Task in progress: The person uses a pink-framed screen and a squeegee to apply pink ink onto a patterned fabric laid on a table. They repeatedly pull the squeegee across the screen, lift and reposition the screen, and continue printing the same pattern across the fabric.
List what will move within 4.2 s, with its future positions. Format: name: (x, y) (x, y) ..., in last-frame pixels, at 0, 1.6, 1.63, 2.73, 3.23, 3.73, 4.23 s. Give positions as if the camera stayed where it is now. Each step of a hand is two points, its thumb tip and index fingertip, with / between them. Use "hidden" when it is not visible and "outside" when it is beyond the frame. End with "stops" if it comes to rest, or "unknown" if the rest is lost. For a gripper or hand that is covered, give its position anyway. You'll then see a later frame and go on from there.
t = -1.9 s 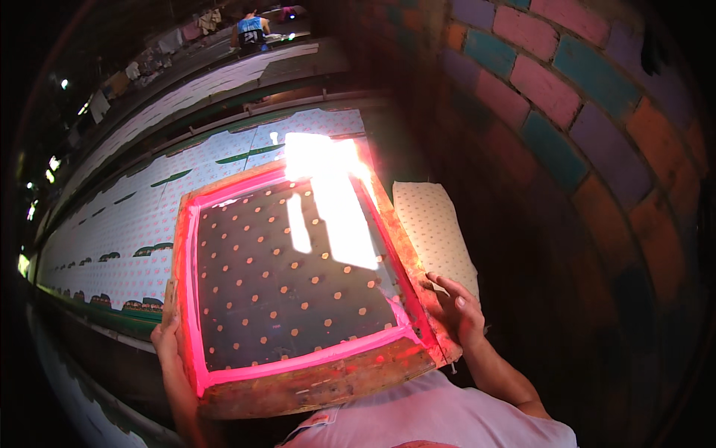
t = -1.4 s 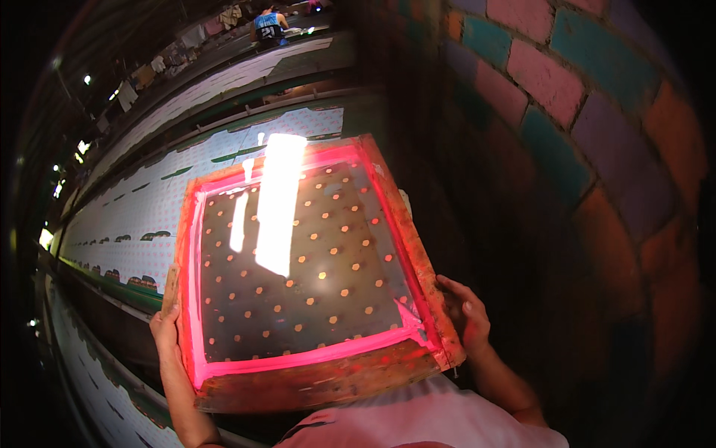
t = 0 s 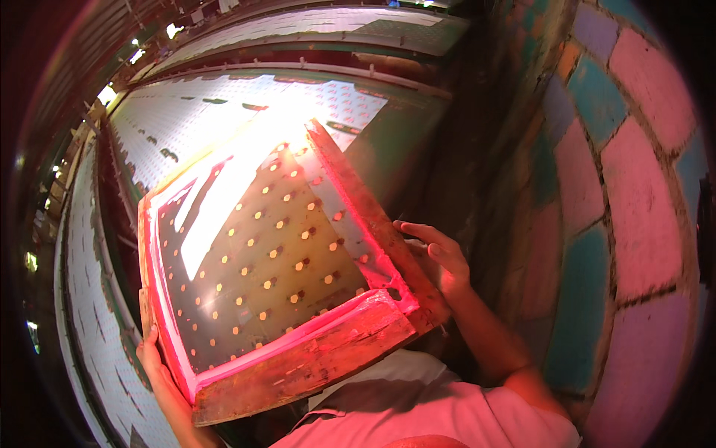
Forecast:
pink-framed printing screen: (266, 252) (266, 270) (266, 271) (253, 291) (238, 277) (223, 240) (208, 254)
wooden squeegee: (308, 364) (320, 353) (320, 353) (329, 294) (298, 251) (280, 192) (273, 188)
left hand: (154, 325)/(156, 330) (196, 324)/(202, 317) (197, 326)/(203, 319) (275, 404)/(277, 407) (285, 370)/(285, 382) (291, 309)/(299, 338) (297, 339)/(319, 357)
right hand: (434, 245)/(404, 223) (417, 272)/(392, 249) (418, 270)/(393, 246) (284, 188)/(271, 200) (244, 182)/(237, 198) (225, 167)/(219, 187) (210, 173)/(209, 190)

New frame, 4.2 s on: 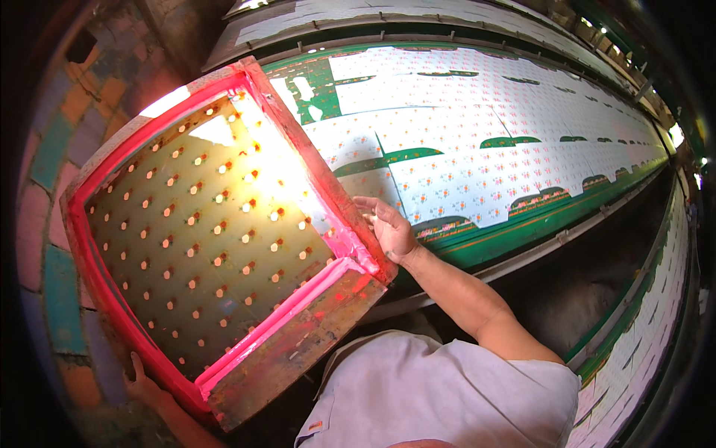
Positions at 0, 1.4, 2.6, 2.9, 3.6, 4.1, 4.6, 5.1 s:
pink-framed printing screen: (207, 235) hidden (197, 204) (289, 179) (305, 173) (322, 173) (309, 171) (296, 150)
wooden squeegee: (300, 349) hidden (256, 340) (320, 309) (330, 302) (318, 300) (297, 280) (289, 233)
right hand: (376, 209)/(351, 201) (380, 87)/(368, 97) (367, 217)/(353, 196) (466, 194)/(453, 182) (490, 185)/(472, 177) (375, 302)/(364, 288) (338, 287)/(316, 268) (332, 235)/(305, 215)

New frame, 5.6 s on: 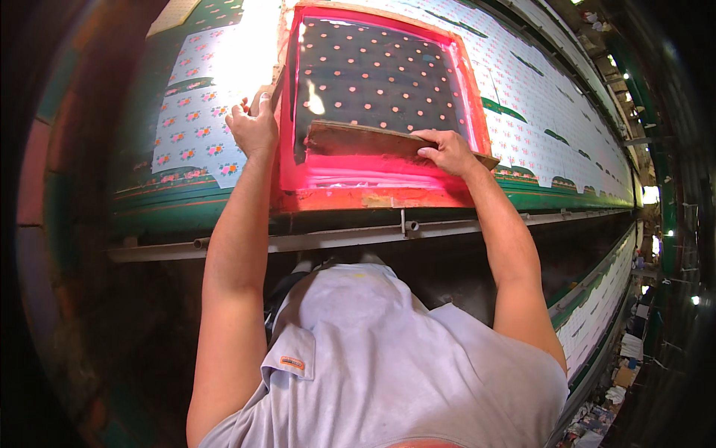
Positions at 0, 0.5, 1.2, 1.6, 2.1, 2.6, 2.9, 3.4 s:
wooden squeegee: (397, 146) (391, 151) (378, 75) (381, 14) (376, 18) (383, 60) (391, 122) (402, 176)
left hand: (264, 96)/(243, 101) (263, 95)/(244, 101) (245, 102)/(233, 108) (244, 110)/(231, 115) (244, 106)/(233, 114) (250, 92)/(241, 106) (250, 85)/(243, 99) (255, 85)/(242, 93)
right hand: (420, 152)/(411, 135) (411, 157)/(399, 143) (399, 78)/(390, 77) (386, 18)/(382, 7) (391, 22)/(378, 19) (403, 62)/(379, 58) (413, 123)/(391, 117) (416, 181)/(397, 168)

